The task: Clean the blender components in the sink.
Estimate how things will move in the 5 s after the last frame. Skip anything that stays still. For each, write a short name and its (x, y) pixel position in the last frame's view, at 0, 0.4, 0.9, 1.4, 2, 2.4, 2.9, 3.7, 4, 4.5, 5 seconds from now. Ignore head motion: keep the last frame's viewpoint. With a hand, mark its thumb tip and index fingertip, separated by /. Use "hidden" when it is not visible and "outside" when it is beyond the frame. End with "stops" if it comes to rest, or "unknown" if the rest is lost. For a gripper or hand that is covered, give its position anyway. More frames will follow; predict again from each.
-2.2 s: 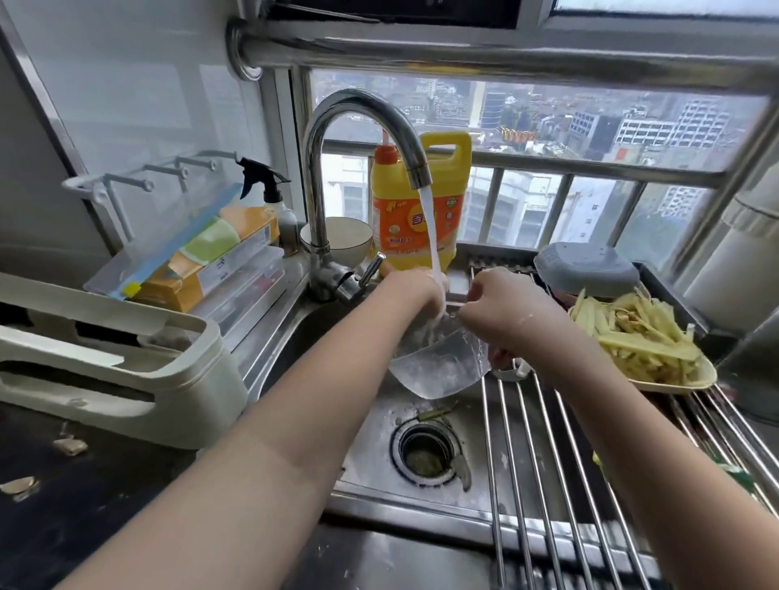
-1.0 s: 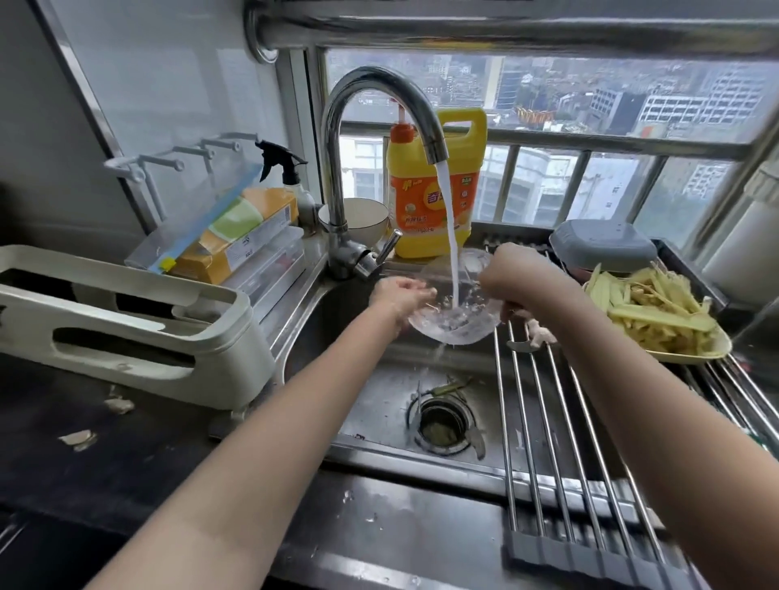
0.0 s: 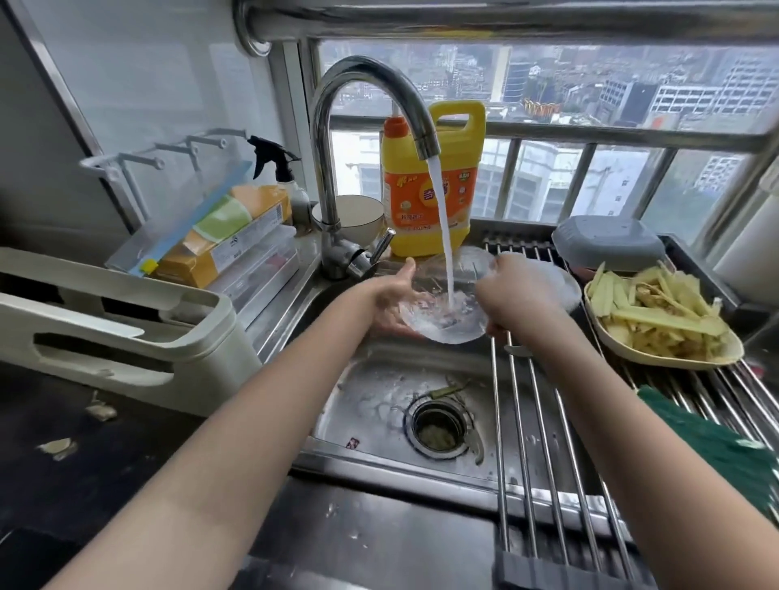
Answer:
clear plastic blender bowl: (447, 299) (434, 314) (412, 312) (415, 306) (419, 296) (420, 316) (409, 321) (397, 331) (420, 296) (440, 304) (461, 302)
left hand: (430, 275)/(414, 274) (415, 320)/(426, 303) (400, 301)/(396, 301) (383, 293)/(393, 279) (383, 303)/(406, 283) (377, 312)/(401, 294) (375, 315)/(396, 299) (371, 309)/(385, 286) (409, 325)/(407, 322) (446, 310)/(447, 324) (455, 298)/(461, 298)
right hand: (494, 281)/(485, 279) (457, 290)/(462, 301) (441, 297)/(452, 305) (430, 336)/(431, 321) (427, 317)/(457, 294) (431, 335)/(442, 336) (443, 344)/(431, 355) (428, 357)/(427, 367) (446, 319)/(443, 327) (449, 266)/(454, 252) (422, 235)/(452, 234)

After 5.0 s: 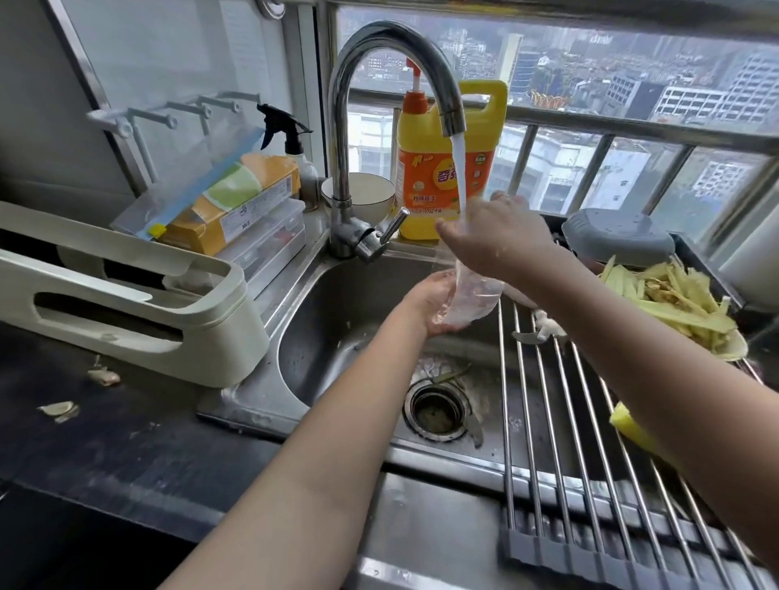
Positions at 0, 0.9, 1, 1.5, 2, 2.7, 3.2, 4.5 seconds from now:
clear plastic blender bowl: (471, 287) (434, 312) (421, 313) (444, 292) (426, 294) (421, 269) (417, 304) (420, 293)
left hand: (464, 284)/(471, 283) (408, 341)/(418, 330) (402, 319)/(400, 324) (377, 280)/(410, 320) (422, 301)/(410, 288) (397, 284)/(414, 297) (430, 301)/(436, 299) (374, 284)/(390, 287)
right hand: (439, 216)/(467, 217) (465, 285)/(464, 291) (458, 290)/(455, 297) (484, 302)/(473, 277) (463, 293)/(465, 284) (444, 292)/(453, 249) (388, 293)/(431, 262) (418, 302)/(440, 298)

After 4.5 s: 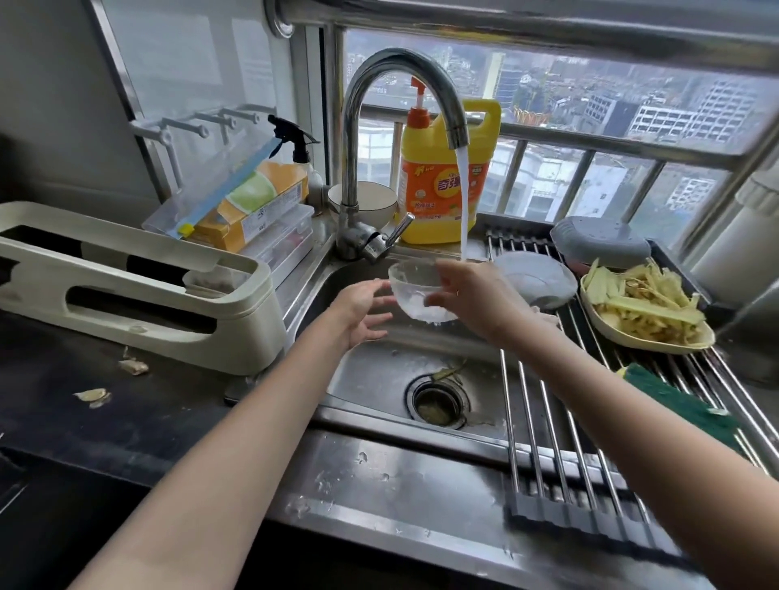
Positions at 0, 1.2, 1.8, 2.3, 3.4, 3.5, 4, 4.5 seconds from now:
clear plastic blender bowl: (426, 290) (436, 324) (526, 385) (563, 393) (569, 379) stops
left hand: (381, 284)/(395, 287) (365, 301)/(380, 313) (528, 413)/(513, 318) (564, 429)/(522, 310) (433, 234)/(458, 241) (465, 205)/(474, 223) (473, 245)/(470, 241) (417, 253)/(439, 254)
right hand: (425, 297)/(446, 293) (473, 303)/(471, 313) (603, 375)/(591, 364) (611, 370)/(607, 323) (444, 243)/(440, 248) (469, 199)/(459, 174) (450, 251)/(465, 226) (438, 274)/(445, 303)

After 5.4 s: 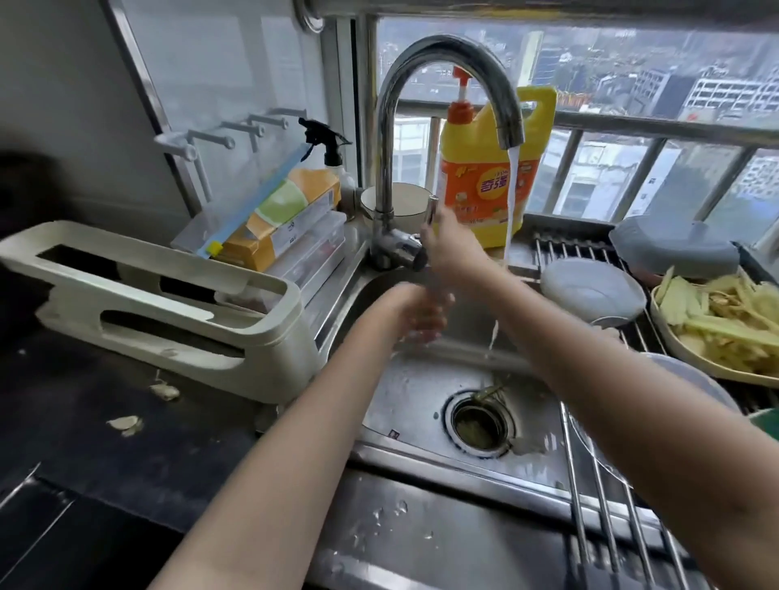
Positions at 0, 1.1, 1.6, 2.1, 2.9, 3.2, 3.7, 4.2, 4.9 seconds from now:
clear plastic blender bowl: (651, 414) (647, 441) (475, 338) (448, 355) (447, 362) (444, 357) (442, 364) (430, 342) (416, 352)
white blender blade: (610, 330) (610, 330) (595, 337) (581, 344) (442, 371) (439, 366) (437, 359) (427, 338) (416, 341)
white round blender lid: (593, 291) (593, 291) (593, 291) (593, 291) (593, 291) (593, 291) (593, 291) (578, 290) (582, 310)
left hand: (449, 307)/(450, 312) (466, 376)/(484, 350) (453, 320)/(464, 315) (436, 319)/(427, 336) (417, 295)/(430, 323) (404, 289)/(446, 346) (396, 302)/(441, 357) (404, 294)/(437, 333) (398, 297)/(441, 337)
right hand: (423, 230)/(431, 228) (537, 433)/(585, 343) (477, 330)/(497, 281) (576, 340)/(592, 331) (457, 357)/(446, 357) (447, 353)/(438, 345) (499, 247)/(528, 266) (529, 299)/(579, 260) (534, 325)/(541, 276)

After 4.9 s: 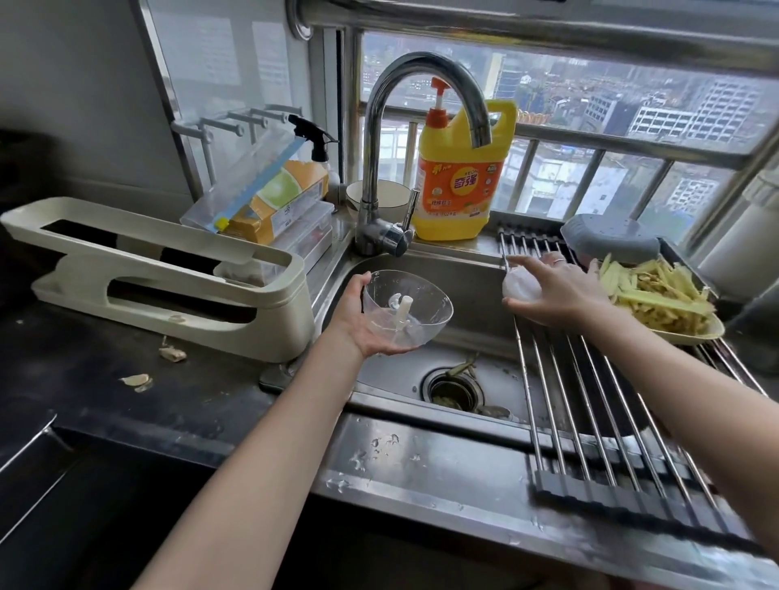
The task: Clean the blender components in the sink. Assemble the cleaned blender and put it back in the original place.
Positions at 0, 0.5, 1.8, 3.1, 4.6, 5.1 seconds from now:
clear plastic blender bowl: (407, 309) (405, 310) (404, 314) (405, 311) outside hidden
white round blender lid: (539, 286) (547, 298) (395, 279) (396, 288) outside hidden
left hand: (386, 272)/(423, 307) (384, 273)/(415, 302) (369, 267)/(408, 289) (378, 251)/(425, 262) outside unknown
right hand: (500, 299)/(506, 259) (498, 298)/(512, 260) (369, 299)/(373, 239) (383, 309)/(367, 241) outside unknown

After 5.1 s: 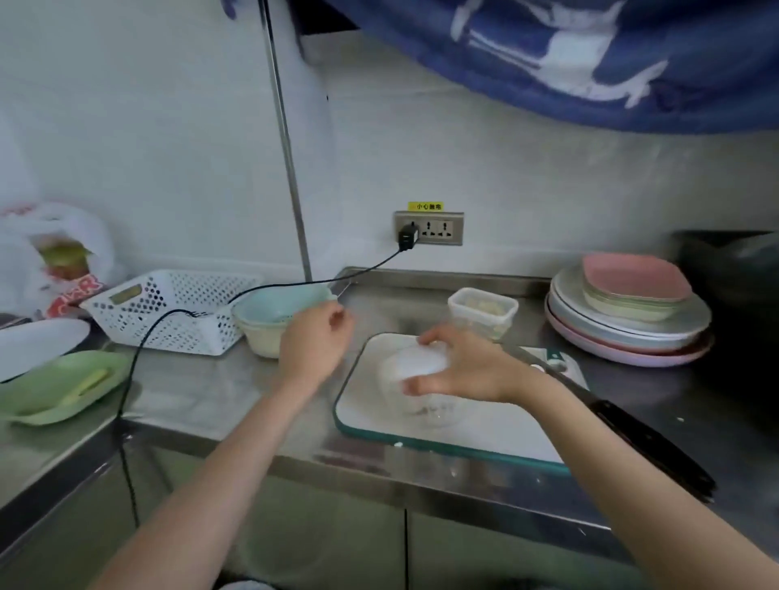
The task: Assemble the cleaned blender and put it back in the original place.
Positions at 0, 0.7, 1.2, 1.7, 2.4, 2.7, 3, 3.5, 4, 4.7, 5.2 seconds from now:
clear plastic blender bowl: (420, 397) (309, 314) (313, 338) (318, 327) (318, 327) (318, 327) (318, 327) (318, 327) (318, 327) hidden hidden
white round blender lid: (415, 365) (303, 287) (313, 315) (328, 304) stops
small white plastic spoon: hidden (523, 380) (523, 380) (540, 388) (267, 281) (286, 323) (281, 326) (281, 326) (281, 326) hidden hidden
green dish with ginger scraps: (61, 387) (61, 387) (61, 387) (61, 387) (61, 387) (61, 387) (61, 387) (29, 383) (21, 310) (144, 307) (162, 302)
cream and mint colander bowl: (278, 319) (304, 338) (306, 344) (312, 331) stops
left hand: (352, 313)/(345, 327) (321, 352)/(309, 354) (331, 338)/(321, 302) (345, 327)/(329, 296) (273, 319)/(274, 293) (266, 308)/(274, 296) (255, 312)/(270, 300) (12, 398)/outside (6, 308)/(17, 315) (129, 329)/(135, 322) (142, 312)/(144, 308)
right hand: (400, 385)/(417, 339) (282, 301)/(301, 263) (369, 282)/(365, 264) (538, 375)/(558, 371) (287, 282)/(292, 275) (291, 317)/(287, 323) (300, 314)/(287, 307) (81, 393)/(68, 384) (80, 317)/(81, 318) (190, 307)/(190, 311) (209, 273)/(200, 280)

